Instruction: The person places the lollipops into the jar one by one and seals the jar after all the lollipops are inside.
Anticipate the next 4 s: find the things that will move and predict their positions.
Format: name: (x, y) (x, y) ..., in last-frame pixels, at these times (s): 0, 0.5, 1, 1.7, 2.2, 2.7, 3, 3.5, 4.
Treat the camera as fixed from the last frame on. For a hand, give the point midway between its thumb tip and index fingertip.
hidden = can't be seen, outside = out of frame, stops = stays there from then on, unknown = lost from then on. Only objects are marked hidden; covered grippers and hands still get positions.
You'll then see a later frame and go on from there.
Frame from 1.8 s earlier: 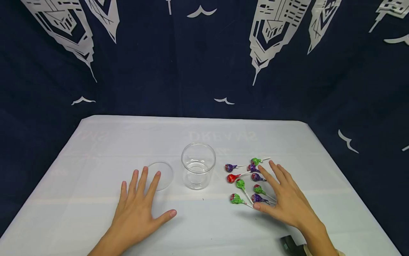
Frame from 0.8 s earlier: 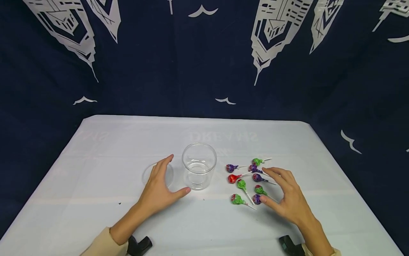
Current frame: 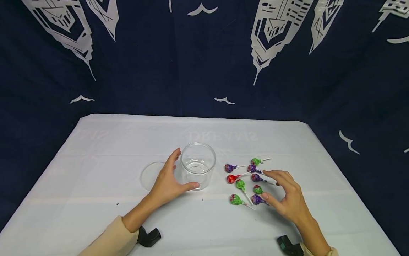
right hand: (267, 183) (267, 183) (270, 183) (271, 201) (269, 205) (269, 207) (270, 206) (270, 205) (274, 204)

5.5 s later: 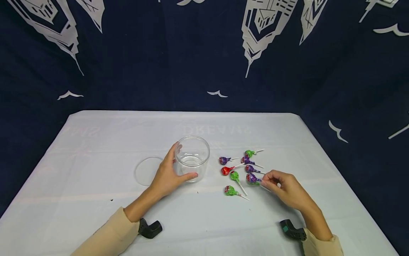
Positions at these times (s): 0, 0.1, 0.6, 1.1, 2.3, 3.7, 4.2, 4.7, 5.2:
purple lollipop: (253, 179) (252, 178) (249, 173) (248, 170) (233, 158) (214, 150) (209, 148) (204, 147) (198, 148)
right hand: (266, 184) (266, 183) (263, 178) (262, 175) (249, 162) (231, 151) (224, 150) (218, 149) (213, 148)

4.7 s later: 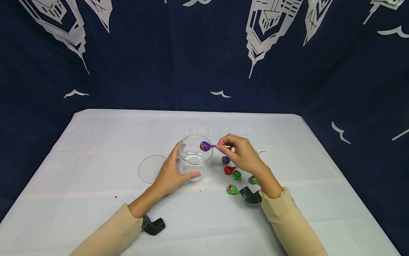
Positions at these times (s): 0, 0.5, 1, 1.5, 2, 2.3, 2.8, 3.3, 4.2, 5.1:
purple lollipop: (207, 146) (202, 147) (198, 149) (196, 153) (192, 162) stops
right hand: (222, 148) (217, 147) (213, 148) (209, 148) (214, 147) (220, 148) (230, 148) (236, 153) (243, 163) (243, 167)

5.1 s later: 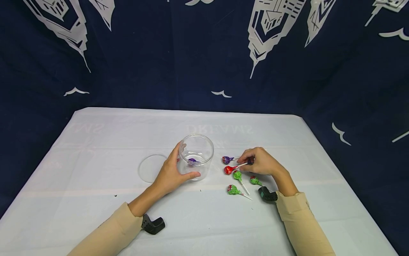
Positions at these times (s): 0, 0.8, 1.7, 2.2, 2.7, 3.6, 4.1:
red lollipop: (230, 170) (230, 170) (231, 163) (232, 158) (232, 155) (230, 147) (225, 144)
right hand: (243, 167) (242, 168) (244, 163) (245, 158) (246, 155) (244, 148) (240, 144)

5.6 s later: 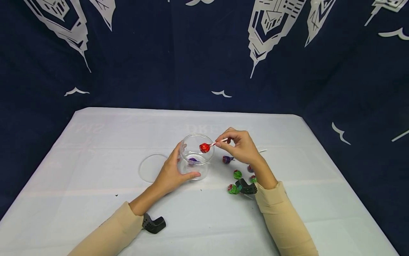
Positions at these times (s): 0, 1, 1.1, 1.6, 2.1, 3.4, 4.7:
red lollipop: (206, 147) (199, 166) stops
right hand: (221, 144) (216, 147) (217, 146) (222, 147) (229, 153) (255, 166) (266, 179)

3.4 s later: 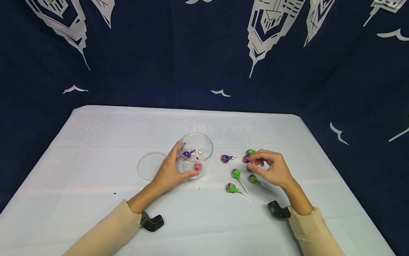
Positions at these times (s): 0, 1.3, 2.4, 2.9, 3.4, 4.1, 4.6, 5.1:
green lollipop: (254, 179) (254, 179) (254, 179) (254, 179) (254, 179) (255, 176) (258, 172) (255, 170)
right hand: (253, 165) (265, 178) (265, 187) (265, 185) (265, 184) (266, 182) (267, 178) (265, 175)

